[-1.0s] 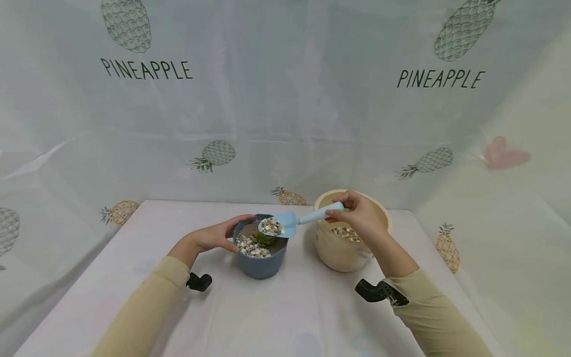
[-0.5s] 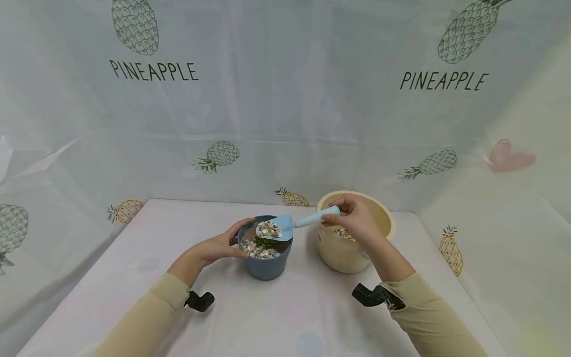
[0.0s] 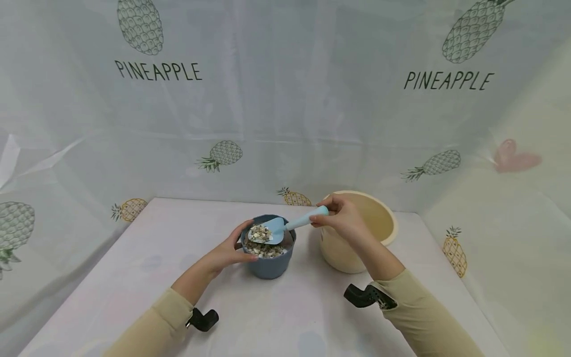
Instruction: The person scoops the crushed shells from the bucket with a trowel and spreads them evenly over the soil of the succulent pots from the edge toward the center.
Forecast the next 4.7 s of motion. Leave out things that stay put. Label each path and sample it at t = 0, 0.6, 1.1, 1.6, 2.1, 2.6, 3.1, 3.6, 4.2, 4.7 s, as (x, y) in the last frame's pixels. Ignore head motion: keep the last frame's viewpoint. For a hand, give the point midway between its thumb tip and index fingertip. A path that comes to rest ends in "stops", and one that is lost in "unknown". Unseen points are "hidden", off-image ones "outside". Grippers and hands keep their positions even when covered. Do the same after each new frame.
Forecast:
light blue trowel: (286, 227) (281, 227) (280, 226) (280, 221) (278, 223) (280, 217) (284, 221) (293, 224) (317, 215) (348, 208)
right hand: (315, 214) (305, 213) (304, 211) (299, 207) (296, 208) (297, 205) (301, 209) (314, 213) (344, 207) (382, 202)

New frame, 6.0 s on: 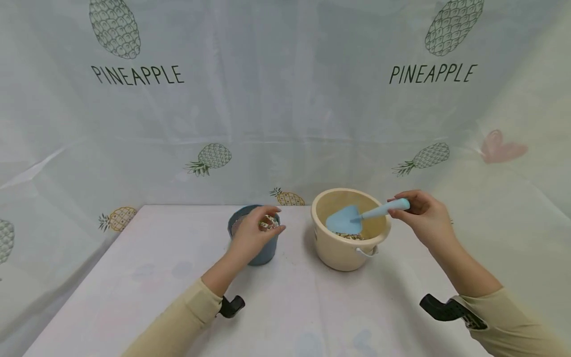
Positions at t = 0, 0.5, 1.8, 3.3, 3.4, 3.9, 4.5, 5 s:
light blue trowel: (363, 216) (361, 216) (365, 220) (356, 228) (355, 228) (355, 228) (356, 222) (356, 220)
left hand: (283, 221) (326, 221) unknown
right hand: (397, 206) (389, 210) (381, 216) (363, 222) (364, 221) (368, 216) (377, 205) (385, 202)

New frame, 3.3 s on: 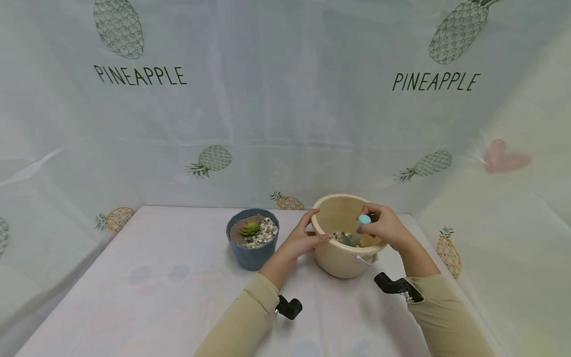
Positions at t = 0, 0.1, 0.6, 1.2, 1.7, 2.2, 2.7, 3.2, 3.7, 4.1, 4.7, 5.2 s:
light blue trowel: (356, 234) (355, 234) (355, 234) (356, 228) (356, 226) (359, 226) (362, 225) (365, 231) (367, 234) (366, 235) (360, 218) (319, 218)
left hand: (327, 222) (328, 222) (327, 222) (327, 222) (328, 222) (327, 221) (327, 221) (327, 222) (326, 222) (315, 227) (263, 233) (232, 231)
right hand: (364, 229) (365, 227) (368, 222) (378, 211) (386, 208) (396, 215) (404, 220) (404, 226) (406, 235) (405, 234) (399, 215) (354, 209)

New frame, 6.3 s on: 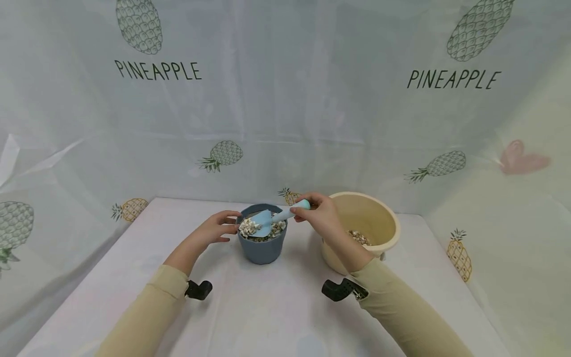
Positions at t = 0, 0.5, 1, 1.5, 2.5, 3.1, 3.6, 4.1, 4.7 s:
light blue trowel: (275, 218) (273, 217) (272, 214) (275, 211) (318, 200) (362, 200) (371, 219) (368, 227) (366, 235)
left hand: (239, 222) (241, 216) (240, 217) (240, 217) (239, 217) (281, 212) (330, 222) stops
right hand: (294, 207) (288, 203) (287, 201) (291, 199) (345, 194) (396, 199) (397, 216) (383, 222) (375, 239)

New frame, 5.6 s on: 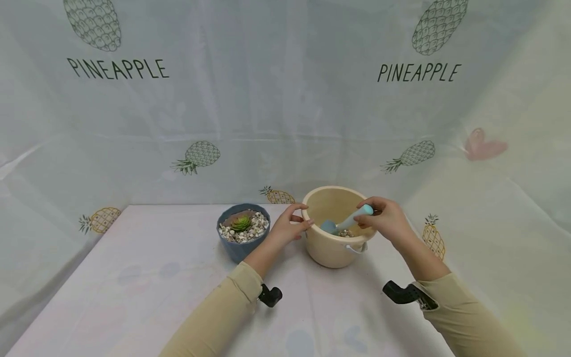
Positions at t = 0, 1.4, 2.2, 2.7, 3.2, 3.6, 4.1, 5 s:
light blue trowel: (345, 224) (351, 211) (301, 213) (284, 207) (279, 206) (286, 206) (320, 196) (352, 215)
left hand: (313, 214) (288, 206) (220, 211) (222, 225) (221, 225) (221, 223) (248, 209) (314, 217)
right hand: (360, 214) (384, 197) (327, 196) (300, 190) (290, 191) (302, 188) (344, 178) (367, 207)

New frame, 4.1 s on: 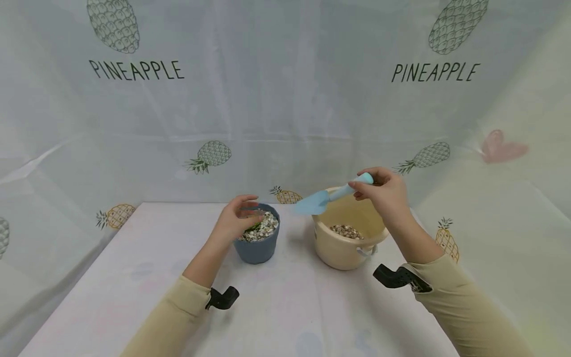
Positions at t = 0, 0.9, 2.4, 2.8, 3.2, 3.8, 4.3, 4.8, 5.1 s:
light blue trowel: (331, 196) (363, 216) (356, 228) (353, 223) (356, 219) (360, 214) (358, 208) (355, 205) (352, 206)
left hand: (259, 208) (324, 217) (325, 217) (323, 219) (317, 218) (283, 211) (247, 213) (236, 215) (239, 211)
right hand: (356, 179) (379, 208) (365, 221) (373, 213) (384, 208) (394, 204) (392, 199) (391, 197) (386, 197)

